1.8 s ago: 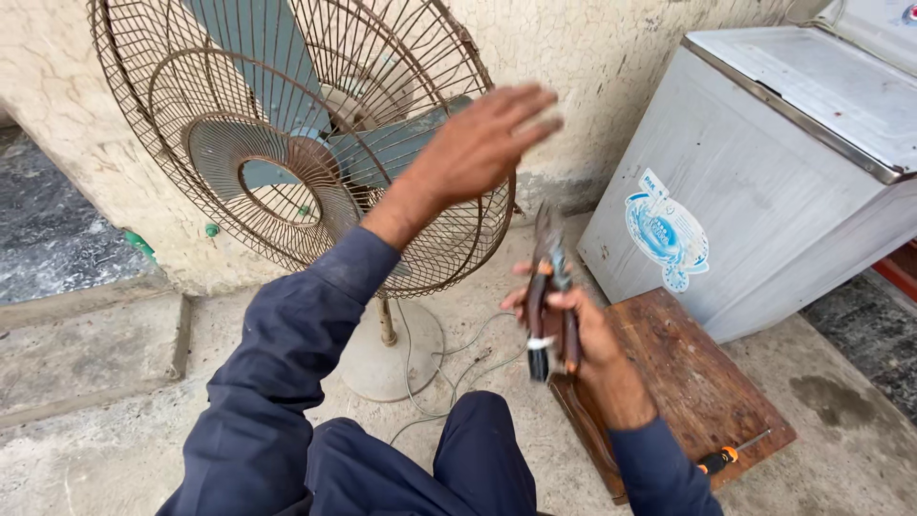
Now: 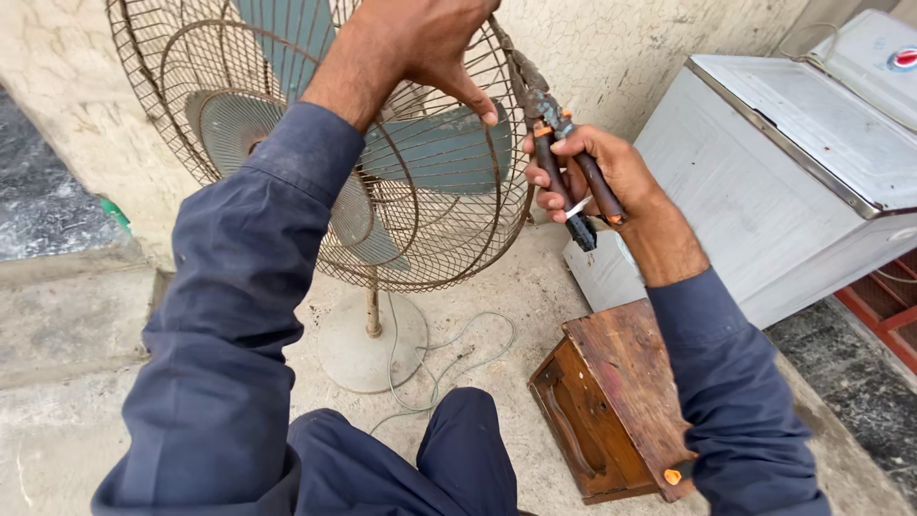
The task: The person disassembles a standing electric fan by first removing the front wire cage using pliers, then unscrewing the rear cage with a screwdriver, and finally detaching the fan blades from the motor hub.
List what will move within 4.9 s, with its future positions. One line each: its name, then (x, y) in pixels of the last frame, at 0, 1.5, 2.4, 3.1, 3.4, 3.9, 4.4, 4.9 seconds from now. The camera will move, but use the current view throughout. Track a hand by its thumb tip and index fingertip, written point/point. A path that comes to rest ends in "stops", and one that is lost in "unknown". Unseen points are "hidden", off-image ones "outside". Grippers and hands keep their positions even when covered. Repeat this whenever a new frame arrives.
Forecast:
pliers with dark taped handles: (552, 132) (600, 97) (587, 107) (664, 44) (641, 77) outside outside outside
front wire fan cage: (294, 158) (310, 130) (312, 131) (329, 131) (319, 135) (335, 135) (331, 149) (337, 145)
left hand: (479, 117)/(478, 4) (535, 105)/outside (537, 109)/outside (539, 114)/(511, 5) (533, 115)/outside outside outside outside
right hand: (562, 144)/(525, 151) (588, 126)/(620, 99) (583, 120)/(616, 98) (678, 48)/(700, 33) (631, 103)/(661, 56) outside outside outside

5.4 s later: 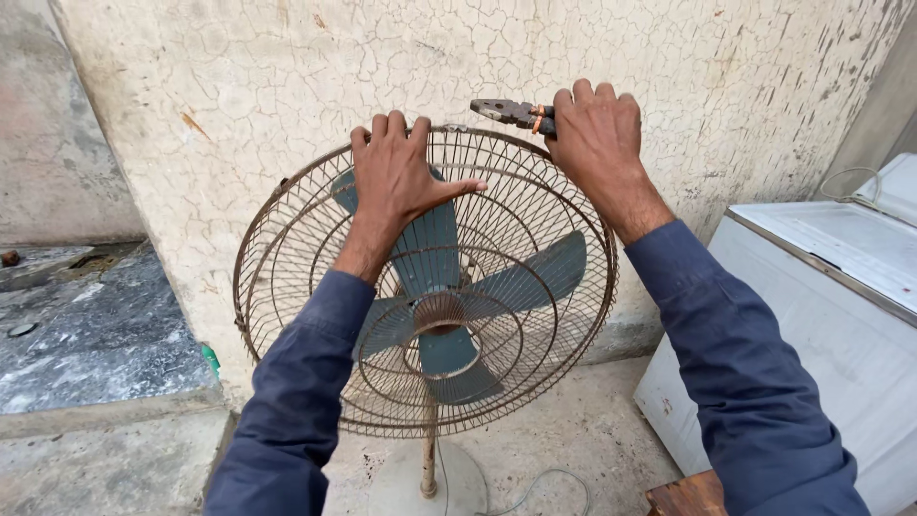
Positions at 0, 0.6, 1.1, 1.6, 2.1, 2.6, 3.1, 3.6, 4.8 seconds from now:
pliers with dark taped handles: (542, 119) (555, 132) (506, 144) (513, 123) (526, 138) (532, 160) (536, 158) (571, 198) (603, 168)
front wire fan cage: (433, 315) (457, 207) (467, 194) (491, 199) (502, 205) (499, 199) (494, 208) (504, 202) (577, 186)
pedestal fan with blue blades: (438, 304) (438, 304) (438, 304) (438, 304) (438, 304) (438, 304) (438, 304) (485, 295) (485, 294)
left hand: (484, 195)/(420, 135) (496, 155)/(448, 101) (484, 171)/(461, 114) (489, 182)/(460, 129) (491, 194)/(464, 147) (507, 195)/(471, 134) (502, 209)/(453, 123) (531, 189)/(468, 127) (530, 201)/(524, 191)
right hand: (555, 131)/(572, 120) (545, 137)/(555, 167) (517, 143)/(480, 143) (527, 126)/(497, 115) (532, 133)/(511, 124) (536, 159)/(507, 169) (546, 150)/(509, 160) (541, 207)/(544, 207) (586, 166)/(595, 179)

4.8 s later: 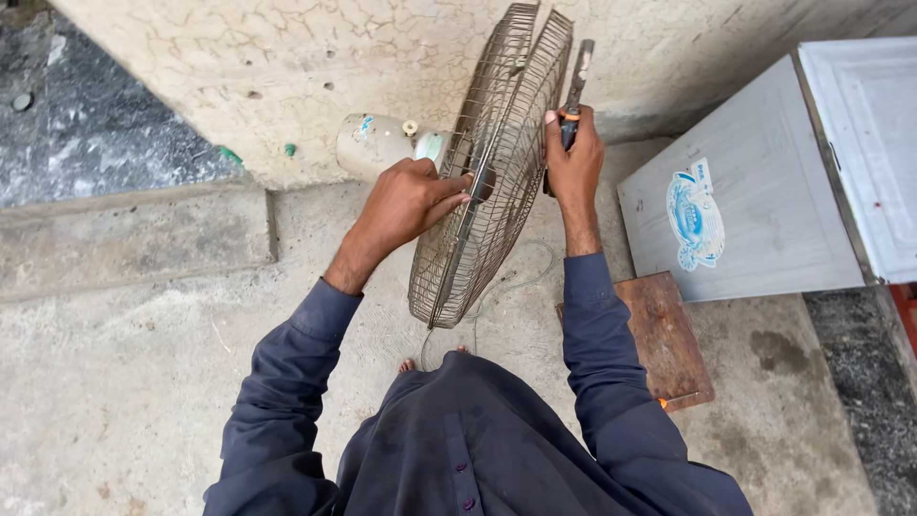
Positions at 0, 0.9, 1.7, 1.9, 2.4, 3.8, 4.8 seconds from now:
pliers with dark taped handles: (570, 112) (471, 295) (442, 300) (435, 294) (423, 287) (502, 234) (496, 267)
front wire fan cage: (513, 186) (519, 176) (520, 176) (517, 164) (513, 155) (497, 175) (494, 178)
pedestal fan with blue blades: (458, 165) (462, 153) (469, 154) (466, 150) (462, 145) (460, 161) (453, 164)
left hand: (466, 205)/(467, 181) (539, 157)/(516, 58) (521, 171)/(517, 81) (521, 179)/(512, 82) (510, 178)/(503, 90) (505, 199)/(469, 112) (439, 268)/(393, 200)
right hand: (551, 113)/(561, 118) (465, 296)/(443, 294) (446, 295)/(427, 316) (443, 294)/(428, 316) (430, 299)/(425, 312) (466, 235)/(488, 218) (471, 281)/(487, 257)

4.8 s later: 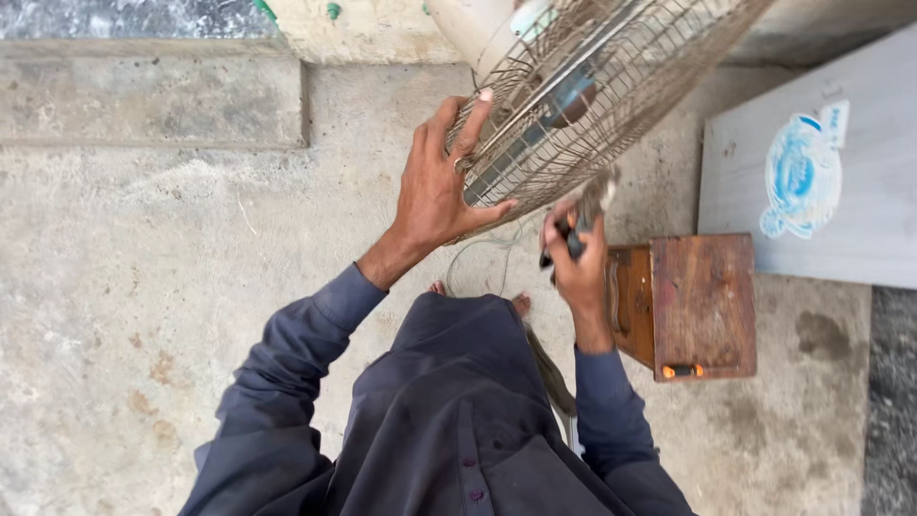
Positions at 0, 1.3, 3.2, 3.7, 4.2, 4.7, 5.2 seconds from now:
pliers with dark taped handles: (582, 221) (451, 304) (466, 274) (454, 265) (452, 262) (444, 257) (444, 253)
front wire fan cage: (630, 100) (600, 150) hidden hidden (549, 213) stops
pedestal fan with blue blades: (552, 72) (558, 141) (505, 190) stops
left hand: (512, 208)/(485, 106) (542, 171)/(515, 134) unknown
right hand: (546, 232)/(572, 205) (455, 318)/(435, 311) (463, 285)/(447, 268) (451, 277)/(440, 270) (450, 274)/(439, 263) (443, 270)/(431, 254) (438, 262)/(435, 263)

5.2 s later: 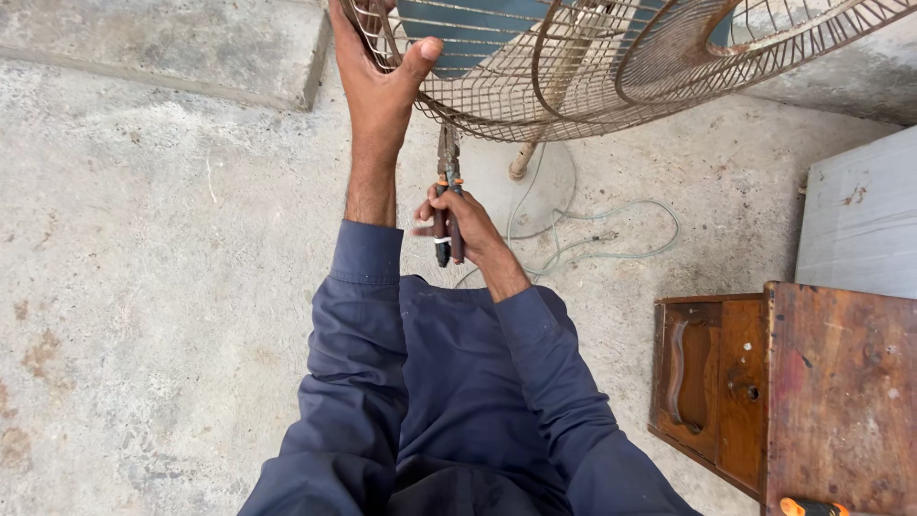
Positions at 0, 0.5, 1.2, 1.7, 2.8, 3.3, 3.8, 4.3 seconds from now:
pliers with dark taped handles: (449, 189) (470, 180) (575, 181) (570, 190) (532, 182) (568, 169) (608, 214) outside
front wire fan cage: (659, 43) (633, 54) (585, 45) (608, 28) (604, 29) (600, 26) outside outside
left hand: (435, 53)/outside (419, 41)/outside outside (567, 149)/(571, 98) (614, 55)/(685, 37) (613, 49)/(687, 30) (599, 78)/(692, 18) (632, 105)/(684, 11)
right hand: (438, 202)/(433, 204) (469, 207)/(480, 195) (562, 205)/(563, 193) (559, 206)/(558, 196) (524, 181)/(527, 182) (559, 183)/(581, 172) (596, 216)/(613, 201) outside

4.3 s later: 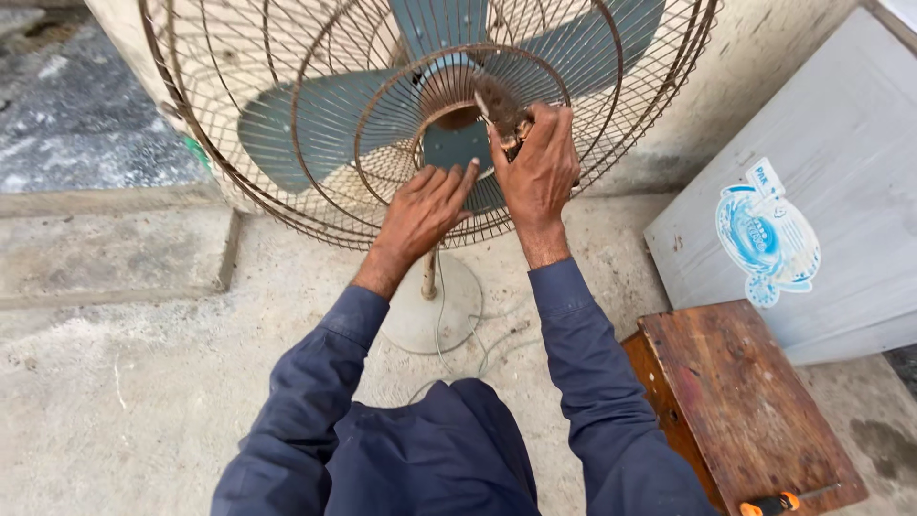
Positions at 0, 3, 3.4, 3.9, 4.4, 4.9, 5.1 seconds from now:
pliers with dark taped handles: (513, 126) (576, 97) (432, 147) (580, 171) (692, 247) (723, 350) (733, 397)
front wire fan cage: (444, 115) (425, 247) (414, 254) (490, 271) (535, 306) (555, 340) (564, 362)
left hand: (468, 215)/(470, 160) (227, 285)/(188, 270) (222, 263)/(225, 301) (355, 215)/(331, 253) (467, 243)/(425, 274) (515, 267)/(476, 280) (542, 299)/(506, 301)
right hand: (491, 125)/(532, 105) (506, 96)/(545, 90) (433, 150)/(445, 117) (562, 181)/(597, 176) (659, 251)/(681, 250) (696, 349)/(723, 356) (705, 394)/(734, 407)

